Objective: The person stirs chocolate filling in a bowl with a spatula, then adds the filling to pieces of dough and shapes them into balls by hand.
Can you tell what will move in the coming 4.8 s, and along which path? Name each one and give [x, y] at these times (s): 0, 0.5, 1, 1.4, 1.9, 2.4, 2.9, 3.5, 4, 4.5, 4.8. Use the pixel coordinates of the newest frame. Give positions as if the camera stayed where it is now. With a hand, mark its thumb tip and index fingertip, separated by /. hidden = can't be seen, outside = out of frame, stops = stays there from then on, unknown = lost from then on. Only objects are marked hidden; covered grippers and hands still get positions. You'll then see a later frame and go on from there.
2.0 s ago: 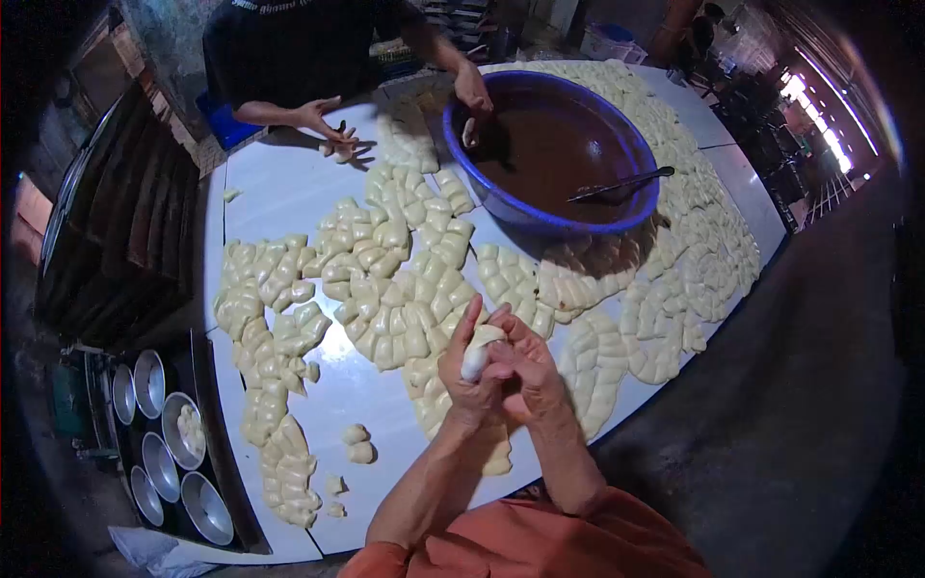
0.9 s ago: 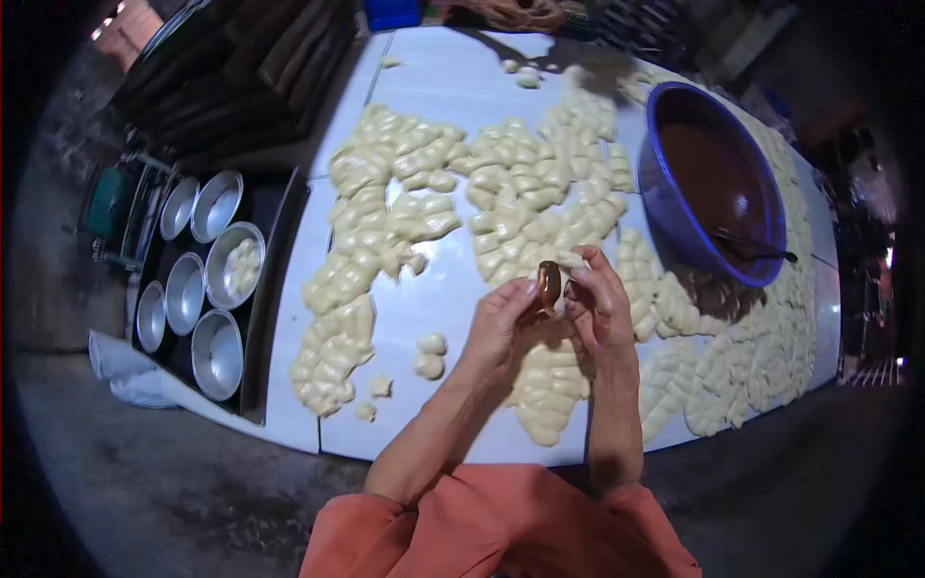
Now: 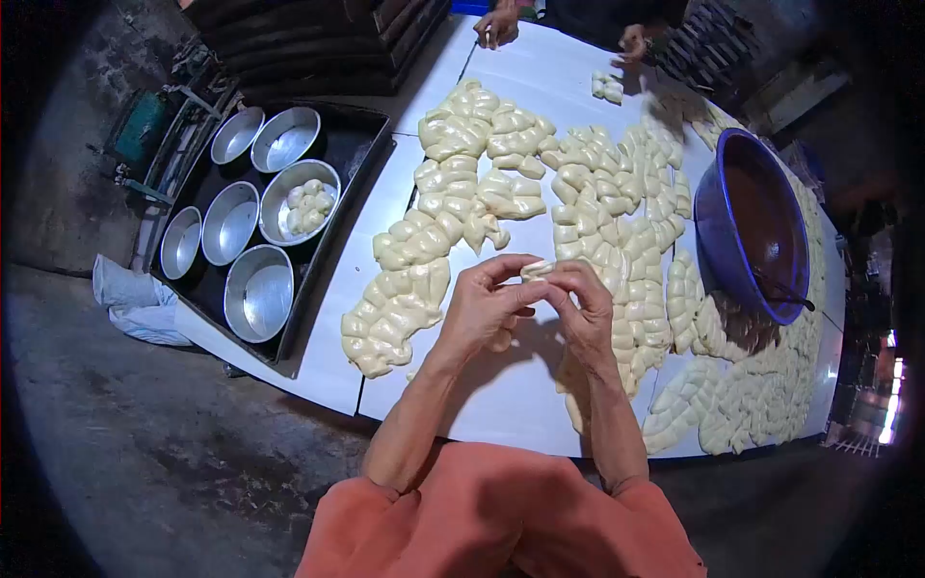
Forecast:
dough piece shaped into a filled ball: [536, 270] [499, 290] [479, 319] stops
dough piece shaped into a filled ball: [481, 231] [481, 231] [481, 231] [475, 229] [535, 224] [527, 236] [527, 234] [594, 268] [705, 293] [741, 251] [764, 258]
left hand: [536, 276]/[538, 267] [484, 276]/[499, 280] [466, 323]/[459, 311] [446, 239]/[444, 222] [447, 224]/[447, 213] [520, 248]/[514, 229] [513, 250]/[521, 226] [594, 273]/[581, 252] [732, 310]/[719, 255] [669, 301]/[663, 285] [685, 310]/[678, 295]
right hand: [537, 298]/[542, 271] [502, 291]/[503, 276] [502, 249]/[505, 232] [498, 235]/[500, 211] [560, 220]/[555, 204] [535, 225]/[528, 223] [521, 234]/[522, 230] [603, 267]/[603, 255] [736, 294]/[731, 278] [743, 252]/[740, 254] [775, 244]/[771, 242]

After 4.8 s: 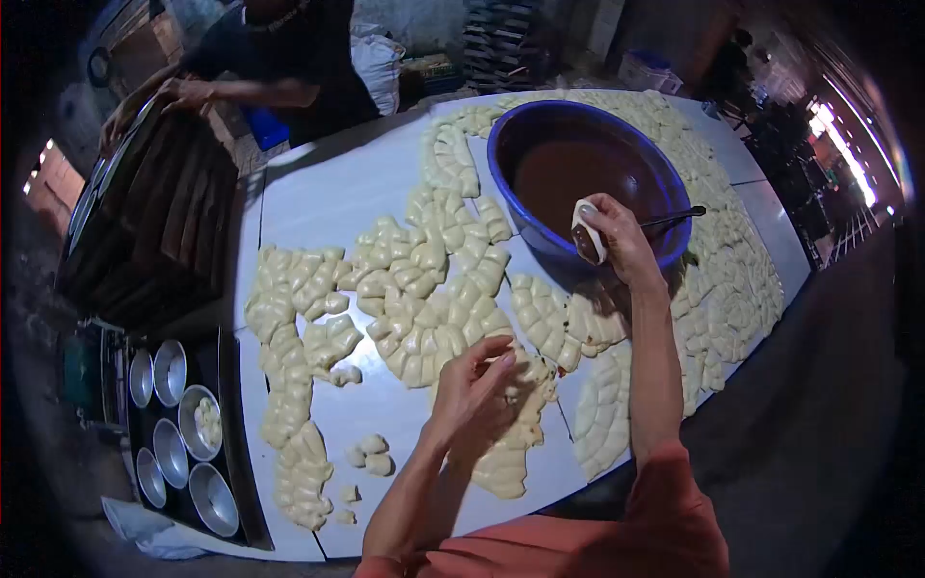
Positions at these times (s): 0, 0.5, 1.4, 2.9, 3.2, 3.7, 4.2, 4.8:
dough piece shaped into a filled ball: [587, 231] [419, 382] [362, 412] [371, 441] stops
dough piece shaped into a filled ball: [344, 376] [344, 376] [344, 376] [325, 374] [347, 367] [360, 391] [363, 378] [464, 370]
left hand: [510, 358]/[507, 341] [390, 391]/[407, 381] [346, 424]/[351, 413] [325, 457]/[312, 441] [311, 417]/[294, 394] [336, 384]/[336, 371] [351, 402]/[349, 384] [484, 388]/[446, 320]
right hand: [584, 211]/[581, 211] [423, 371]/[421, 352] [367, 442]/[357, 418] [330, 389]/[323, 369] [338, 366]/[337, 367] [343, 394]/[344, 383] [349, 391]/[349, 375] [467, 363]/[461, 347]

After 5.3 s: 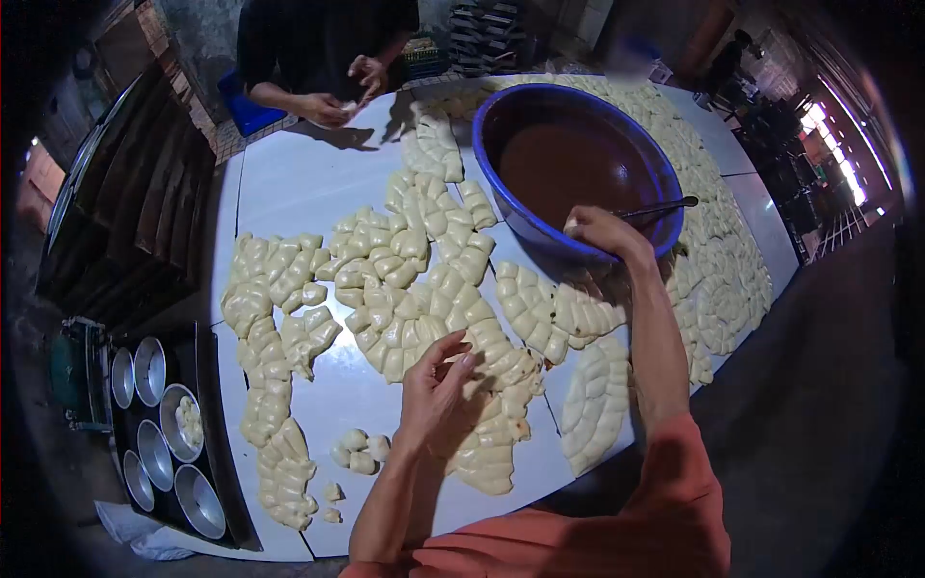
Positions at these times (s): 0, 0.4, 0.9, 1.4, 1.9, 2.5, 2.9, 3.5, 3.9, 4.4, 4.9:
dough piece shaped into a filled ball: [569, 227] [559, 231] [377, 376] [335, 410] [325, 416] [331, 431] stops
small square dough scrap: [334, 491] [334, 491] [334, 491] [334, 491] [334, 491] [334, 491] [334, 491] [316, 517] [332, 509] [322, 513] hidden
small dough scrap: [332, 514] [332, 514] [332, 514] [332, 514] [332, 514] [332, 514] [332, 514] [320, 524] [312, 530] [302, 538] hidden
left hand: [470, 359]/[462, 335] [482, 352]/[483, 335] [350, 389]/[359, 379] [306, 404]/[318, 397] [306, 426]/[309, 414] [285, 440]/[286, 429] [282, 465]/[274, 447] [291, 533]/[281, 519] [287, 533]/[266, 524] [299, 541]/[290, 536] [284, 523]/[271, 513]
right hand: [574, 223]/[571, 219] [558, 204]/[555, 209] [379, 404]/[370, 360] [327, 425]/[325, 411] [310, 422]/[310, 413] [323, 433]/[324, 426] [323, 441]/[316, 429] [316, 531]/[308, 521] [338, 535]/[321, 521] [301, 536]/[283, 527] [283, 523]/[280, 510]

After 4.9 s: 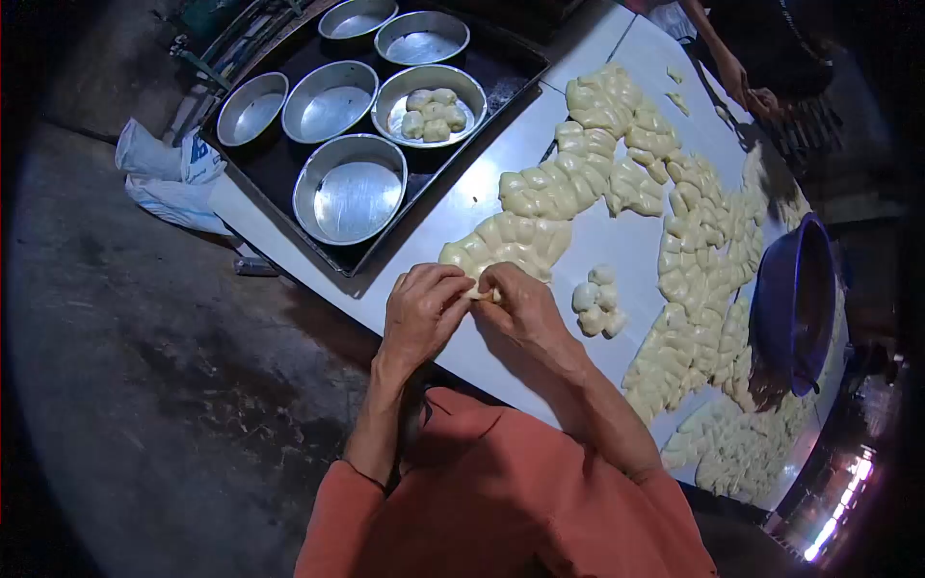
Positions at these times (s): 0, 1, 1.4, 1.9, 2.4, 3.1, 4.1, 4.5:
dough piece shaped into a filled ball: [478, 290] [555, 339] [569, 341] [624, 356] [649, 333] [815, 344] [811, 348] [733, 325]
left hand: [468, 303]/[468, 281] [548, 359]/[553, 315] [559, 346]/[563, 308] [530, 350]/[545, 311] [631, 341]/[627, 324] [757, 391]/[761, 365] [750, 354]/[743, 348] [717, 309]/[719, 317]
right hand: [478, 304]/[487, 288] [552, 342]/[559, 330] [570, 337]/[562, 333] [625, 359]/[616, 347] [642, 339]/[635, 332] [817, 348]/[819, 339] [822, 344]/[817, 339] [757, 324]/[750, 310]

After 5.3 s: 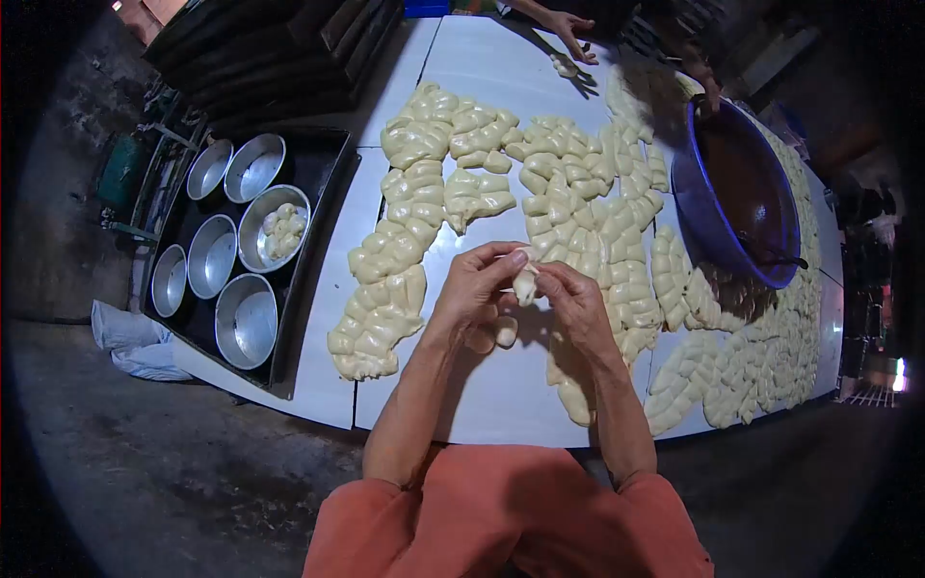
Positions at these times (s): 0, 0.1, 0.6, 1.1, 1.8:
dough piece shaped into a filled ball: [525, 282] [520, 279] [526, 304] [496, 294] [484, 313]
left hand: [521, 255]/[526, 250] [515, 252]/[519, 247] [517, 296]/[530, 286] [483, 263]/[492, 267] [458, 317]/[449, 278]
right hand: [533, 284]/[527, 271] [524, 302]/[522, 271] [526, 290]/[543, 290] [509, 311]/[519, 290] [522, 304]/[524, 278]

